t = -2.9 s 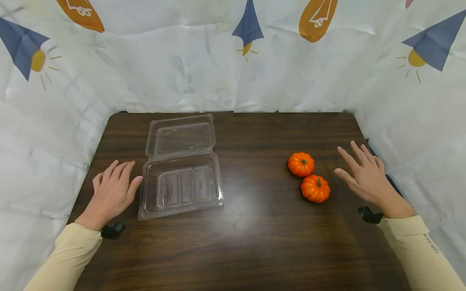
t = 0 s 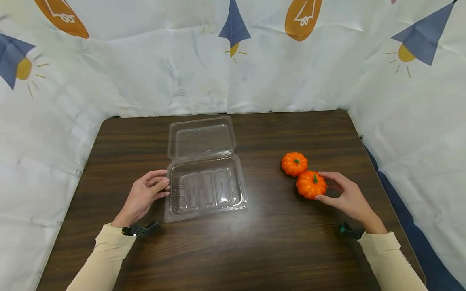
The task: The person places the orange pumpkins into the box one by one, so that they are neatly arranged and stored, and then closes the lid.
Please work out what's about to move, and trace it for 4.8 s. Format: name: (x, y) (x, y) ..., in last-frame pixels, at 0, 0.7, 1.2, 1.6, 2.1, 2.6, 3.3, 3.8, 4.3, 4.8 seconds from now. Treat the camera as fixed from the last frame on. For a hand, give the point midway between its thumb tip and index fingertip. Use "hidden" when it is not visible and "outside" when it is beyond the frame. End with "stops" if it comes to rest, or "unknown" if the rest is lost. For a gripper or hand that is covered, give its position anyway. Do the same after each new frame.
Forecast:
clear plastic clamshell box: (205, 178) (217, 179) (224, 178) (229, 178) (235, 177) (239, 177) stops
small orange pumpkin: (311, 185) (300, 177) (279, 170) (262, 173) (243, 178) (231, 182) (227, 188) stops
left hand: (158, 178) (171, 177) (177, 176) (183, 175) (190, 174) (195, 174) stops
right hand: (312, 187) (303, 178) (281, 173) (264, 176) (243, 180) (229, 183) (222, 188) (220, 190) (225, 187) (247, 174)

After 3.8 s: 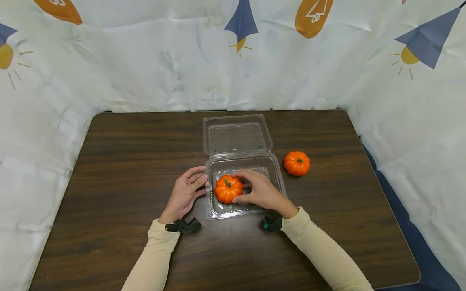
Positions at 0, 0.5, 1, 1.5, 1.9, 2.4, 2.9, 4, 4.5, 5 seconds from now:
small orange pumpkin: (297, 163) (297, 163) (297, 163) (297, 163) (297, 163) (297, 163) (298, 164) (299, 161) (294, 157) (278, 166)
right hand: (223, 191) (229, 188) (253, 174) (290, 159) (304, 158) (302, 166) (298, 166) (297, 162) (293, 160) (276, 168)

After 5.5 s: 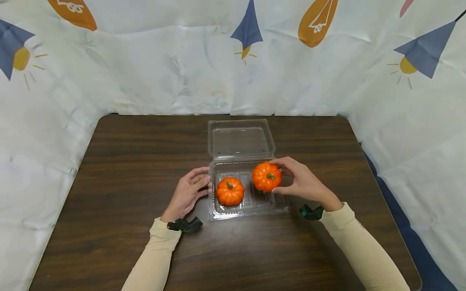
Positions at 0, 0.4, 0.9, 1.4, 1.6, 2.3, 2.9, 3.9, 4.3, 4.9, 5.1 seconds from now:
small orange pumpkin: (267, 177) (263, 181) (260, 185) (259, 187) (259, 189) (260, 192) stops
left hand: (201, 175) (201, 175) (201, 175) (201, 175) (201, 175) (202, 175) (201, 175) (201, 179) (203, 186) stops
right hand: (264, 179) (260, 183) (256, 186) (255, 188) (254, 190) (255, 187) (261, 182) (281, 144) (275, 138) (268, 136) (268, 137)

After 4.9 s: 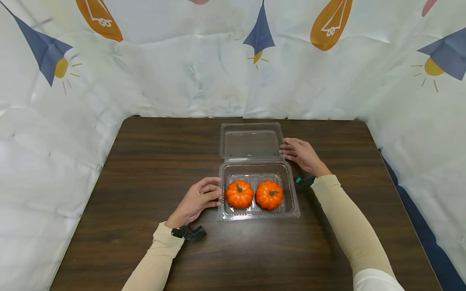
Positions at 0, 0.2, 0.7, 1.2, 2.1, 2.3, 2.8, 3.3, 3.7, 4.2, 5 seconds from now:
right hand: (280, 139) (279, 140) (278, 141) (278, 141) (281, 135) (282, 134) (287, 131) (292, 132) (297, 134) (297, 142) (293, 161)

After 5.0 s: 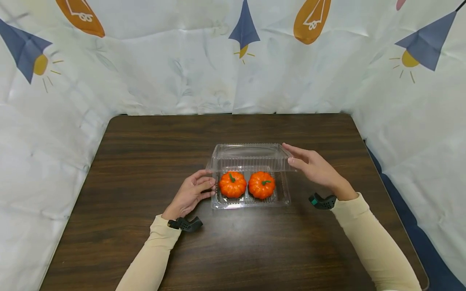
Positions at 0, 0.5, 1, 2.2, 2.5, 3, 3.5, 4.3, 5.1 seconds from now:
left hand: (205, 178) (205, 177) (205, 176) (204, 194) (205, 197) (209, 204) (208, 200) (210, 207) (211, 209)
right hand: (280, 153) (278, 162) (278, 168) (277, 176) (277, 178) (276, 181) (276, 183) (275, 185) (278, 188)

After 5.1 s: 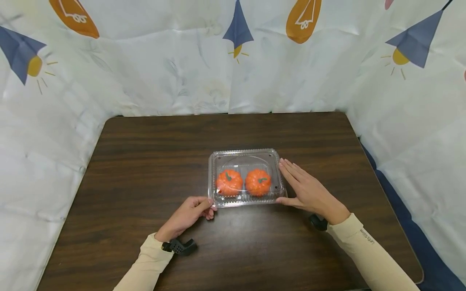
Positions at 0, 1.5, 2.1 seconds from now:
right hand: (273, 185) (274, 201) (276, 202)

